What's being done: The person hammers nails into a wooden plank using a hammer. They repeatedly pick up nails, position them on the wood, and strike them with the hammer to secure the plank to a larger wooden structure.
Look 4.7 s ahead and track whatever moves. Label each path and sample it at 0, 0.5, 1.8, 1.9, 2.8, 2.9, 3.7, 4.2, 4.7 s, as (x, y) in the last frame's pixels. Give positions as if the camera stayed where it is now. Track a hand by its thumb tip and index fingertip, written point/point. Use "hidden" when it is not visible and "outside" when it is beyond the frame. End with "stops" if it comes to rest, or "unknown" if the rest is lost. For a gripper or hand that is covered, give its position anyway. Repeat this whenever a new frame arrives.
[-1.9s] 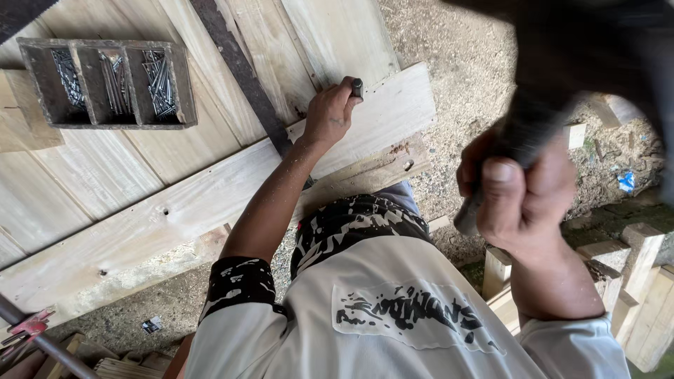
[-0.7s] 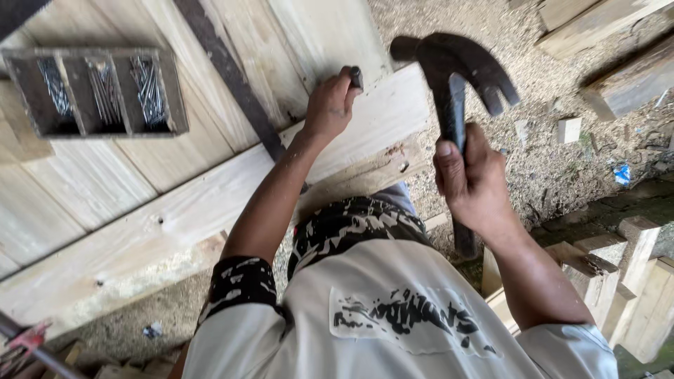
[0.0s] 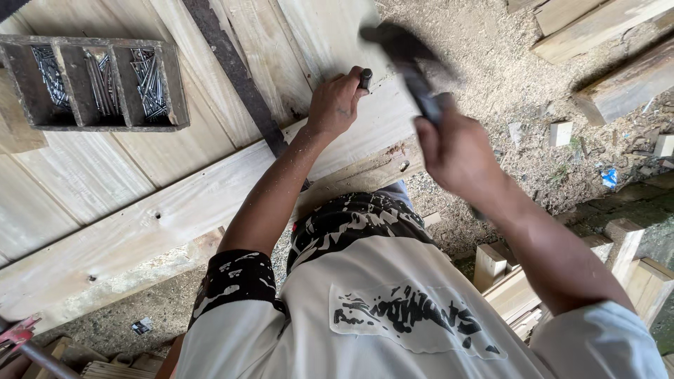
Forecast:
claw hammer with black handle: (423, 97) (413, 114) (422, 114) (422, 119) (487, 108) (490, 102) (474, 109) (501, 100) (595, 96)
dark metal nail punch: (364, 80) (364, 82) (375, 85) (373, 88) (378, 73) (381, 65) (389, 71) (376, 69) (320, 103)
left hand: (365, 89)/(360, 78) (362, 95)/(358, 84) (374, 91)/(371, 83) (375, 94)/(371, 85) (380, 79)/(377, 66) (380, 77)/(378, 62) (380, 77)/(386, 68) (374, 83)/(375, 73) (330, 99)/(325, 97)
right hand: (426, 122)/(435, 115) (408, 132)/(421, 133) (426, 133)/(434, 131) (422, 131)/(435, 135) (477, 128)/(474, 142) (476, 132)/(476, 144) (463, 123)/(470, 130) (499, 116)/(503, 125) (593, 107)/(598, 120)

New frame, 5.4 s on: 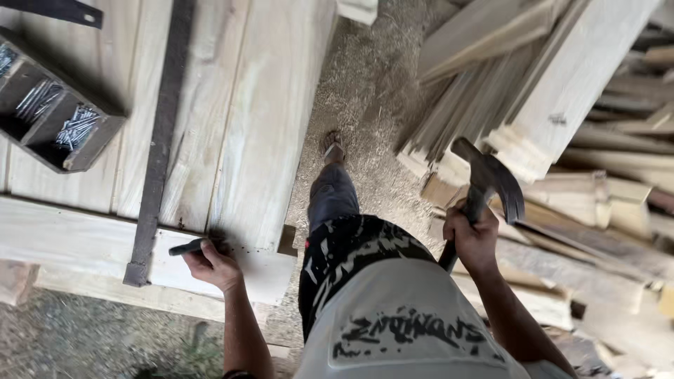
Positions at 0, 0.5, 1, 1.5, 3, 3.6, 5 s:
claw hammer with black handle: (473, 205) (465, 4) outside outside outside outside outside
dark metal nail punch: (195, 246) (247, 145) (292, 36) (290, 6) hidden hidden outside
left hand: (204, 241)/(202, 241) (255, 141)/(249, 142) (294, 24)/(287, 29) outside/(283, 2) outside outside outside
right hand: (454, 217)/(455, 215) (452, 22)/(453, 18) outside outside outside outside outside

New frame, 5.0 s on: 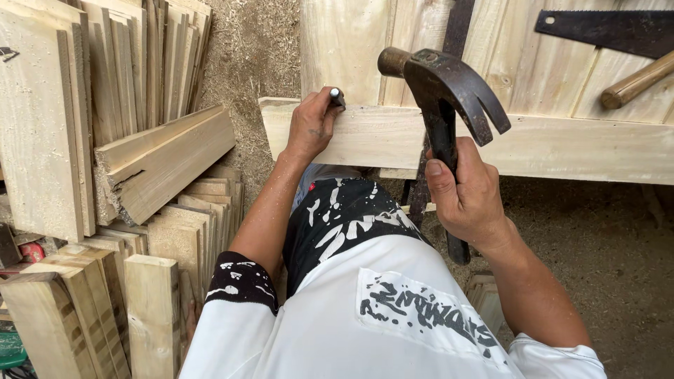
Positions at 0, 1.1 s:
claw hammer with black handle: (443, 142) (392, 155)
right hand: (432, 161)/(433, 159) (383, 163)/(396, 162)

